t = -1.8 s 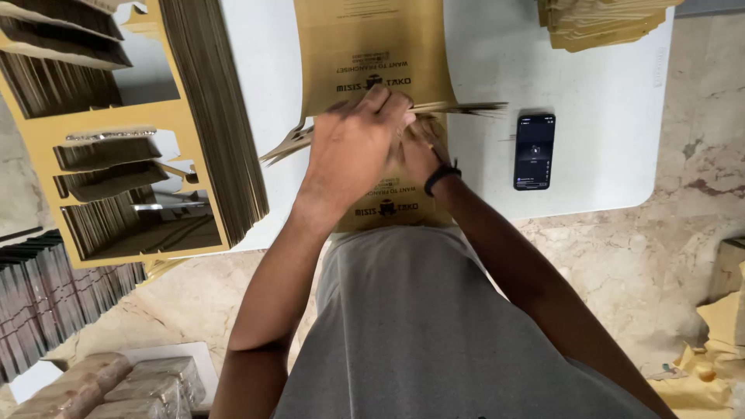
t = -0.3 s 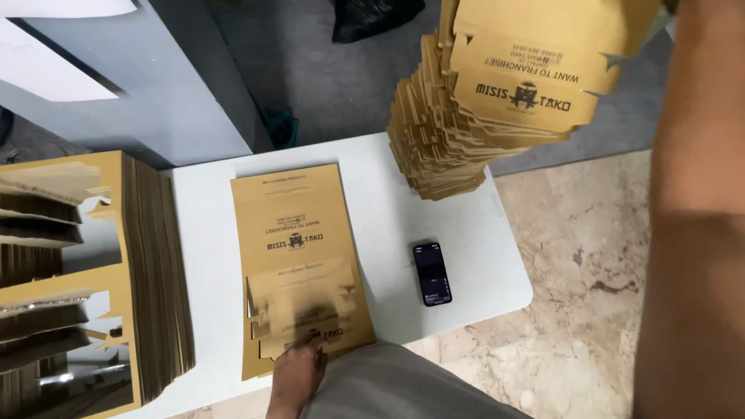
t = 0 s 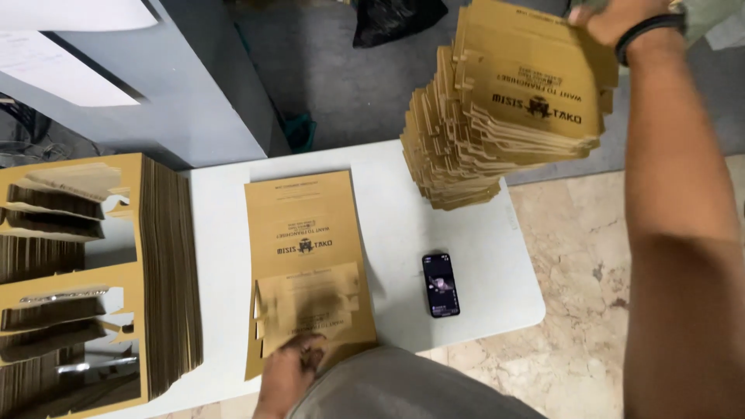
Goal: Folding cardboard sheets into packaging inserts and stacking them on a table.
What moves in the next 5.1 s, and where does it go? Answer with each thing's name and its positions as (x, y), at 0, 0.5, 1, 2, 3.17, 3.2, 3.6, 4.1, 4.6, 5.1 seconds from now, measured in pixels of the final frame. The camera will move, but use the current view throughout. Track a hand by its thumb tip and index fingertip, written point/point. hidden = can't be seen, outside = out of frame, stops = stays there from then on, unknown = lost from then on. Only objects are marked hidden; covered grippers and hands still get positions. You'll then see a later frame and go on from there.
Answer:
yellow die-cut cardboard sheet frames: (307, 308) (320, 297) (327, 301) (306, 284) (303, 282) stops
left hand: (322, 354)/(326, 339) (306, 322)/(324, 242) outside/(263, 311) (254, 326)/(258, 330) (268, 326)/(262, 327) (269, 326)/(261, 327) (270, 297)/(261, 318) (270, 332)/(268, 338) (257, 329)/(254, 313) (263, 335)/(258, 324)
right hand: (569, 10)/(610, 2) (419, 315)/(425, 294) (386, 332)/(385, 343) (352, 325)/(360, 320) (274, 316)/(282, 329) (272, 316)/(282, 330) (269, 307)/(279, 331) (286, 320)/(297, 326) (261, 326)/(281, 339) (279, 328)/(287, 340)

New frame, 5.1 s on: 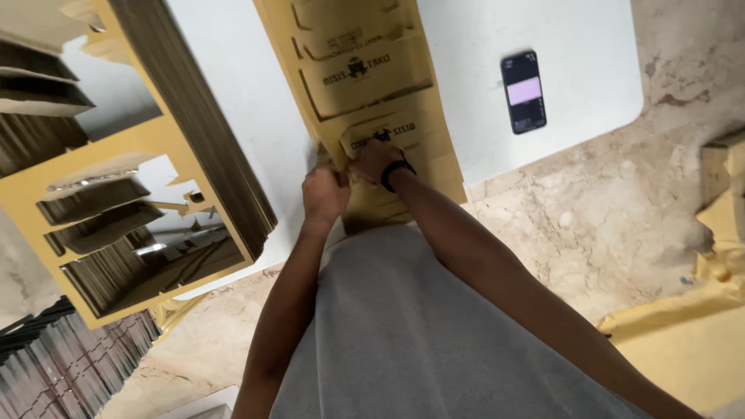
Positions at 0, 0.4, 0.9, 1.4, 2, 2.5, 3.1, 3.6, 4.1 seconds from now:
left hand: (344, 181)/(332, 171) (349, 192)/(331, 183) (350, 170)/(337, 176) (338, 189)/(324, 177) (354, 169)/(354, 174) (333, 189)/(321, 184) (401, 205)/(401, 217) (405, 223)/(408, 227) (412, 218)/(418, 230)
right hand: (357, 171)/(370, 182) (366, 187)/(379, 196) (364, 188)/(377, 198) (365, 196)/(383, 192) (358, 164)/(367, 172) (361, 157)/(369, 176) (414, 203)/(430, 198) (413, 200)/(431, 197) (457, 168)/(466, 179)

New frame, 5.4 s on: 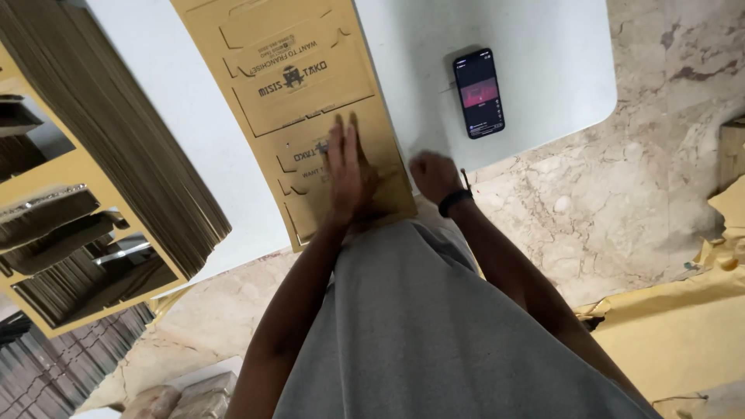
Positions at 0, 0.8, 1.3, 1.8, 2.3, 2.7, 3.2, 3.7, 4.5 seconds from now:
yellow die-cut cardboard sheet frames: (317, 123) (320, 119) (309, 123) (312, 125) (307, 125) (307, 124) (301, 126) (308, 123) (302, 126)
left hand: (358, 151)/(353, 121) (376, 136)/(310, 108) (371, 137)/(302, 114) (380, 150)/(316, 118) (380, 144)/(310, 119) (377, 143)/(308, 119) (341, 124)/(305, 117) (367, 149)/(308, 120) (355, 140)/(304, 120)
right hand: (411, 160)/(418, 170) (389, 126)/(394, 121) (375, 145)/(376, 141) (394, 148)/(395, 139) (388, 152)/(389, 144) (383, 153)/(393, 161) (371, 160)/(376, 163) (379, 152)/(380, 162) (361, 126)/(373, 132)

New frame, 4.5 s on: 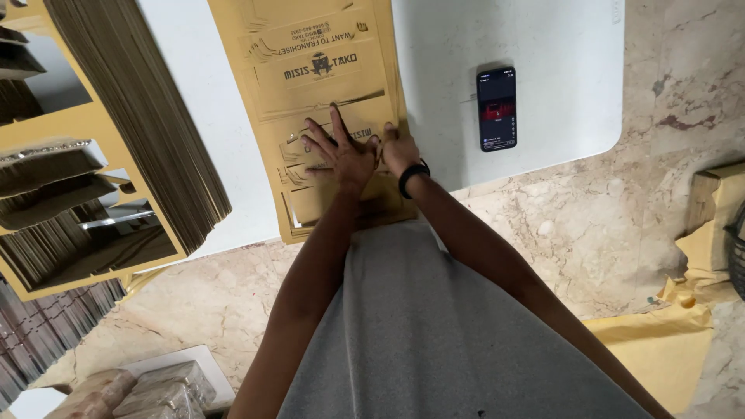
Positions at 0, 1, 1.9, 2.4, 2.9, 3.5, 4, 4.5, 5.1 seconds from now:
yellow die-cut cardboard sheet frames: (326, 114) (329, 109) (335, 108) (372, 112) (296, 137) (199, 178) (328, 203) outside outside
left hand: (376, 136)/(330, 108) (318, 135)/(297, 99) (304, 135)/(285, 101) (329, 163)/(324, 119) (252, 214)/(217, 190) (139, 321)/(131, 299) (267, 250)/(248, 227) outside outside
right hand: (386, 122)/(393, 131) (396, 118)/(391, 135) (468, 96)/(478, 65) (499, 126)/(503, 113) (526, 148)/(518, 136) (527, 134)/(519, 111) (405, 179)/(422, 105) (193, 213)/(138, 140) outside

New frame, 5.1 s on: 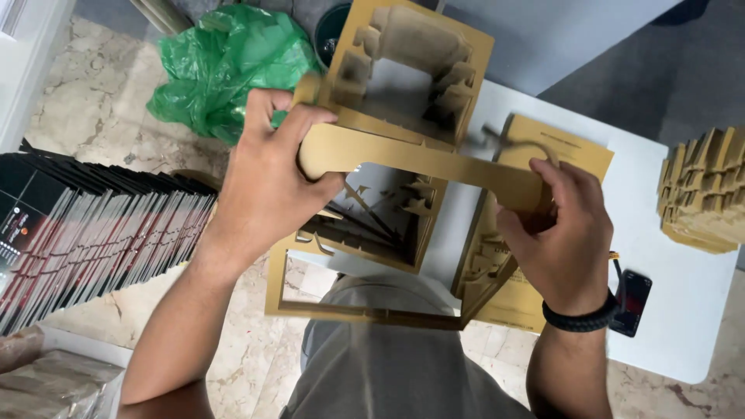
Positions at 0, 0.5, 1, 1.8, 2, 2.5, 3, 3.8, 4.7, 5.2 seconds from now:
yellow die-cut cardboard sheet frames: (419, 161) (407, 96) (391, 145) (380, 132) stops
second bunch of die-cut yellow box blanks: (506, 285) (506, 285) (506, 285) (512, 281) (508, 287) (522, 289) (596, 282) (665, 351) outside hidden
left hand: (330, 177)/(329, 119) (331, 99)/(333, 42) (344, 147)/(344, 119) (395, 188)/(385, 152) (450, 251)/(447, 221) (506, 278)/(515, 260) (612, 274)/(608, 262) (704, 352)/outside (469, 294)/(459, 286) (453, 285)/(437, 274)
right hand: (508, 211)/(539, 163) (485, 149)/(515, 104) (428, 172)/(448, 153) (528, 292)/(562, 291) (517, 326)/(517, 339) (528, 315)/(527, 313) (631, 328)/(612, 315) (711, 364)/(697, 353) outside (577, 338)/(572, 333)

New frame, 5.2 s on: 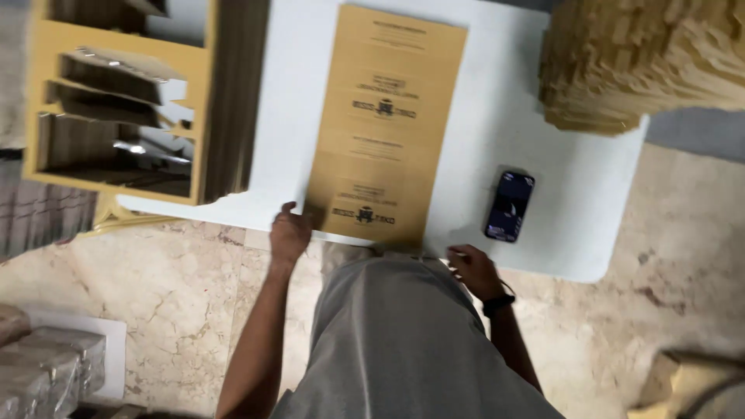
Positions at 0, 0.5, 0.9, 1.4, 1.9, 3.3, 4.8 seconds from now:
left hand: (308, 216)/(294, 207) (314, 217)/(305, 209) (308, 215)/(303, 208) (312, 217)/(305, 208) (299, 203)/(301, 189) (336, 135)/(335, 138) (320, 191)/(312, 195)
right hand: (445, 254)/(448, 249) (427, 245)/(432, 239) (418, 244)/(424, 240) (412, 243)/(418, 239) (448, 234)/(445, 217) (446, 144)/(443, 158) (377, 218)/(377, 201)

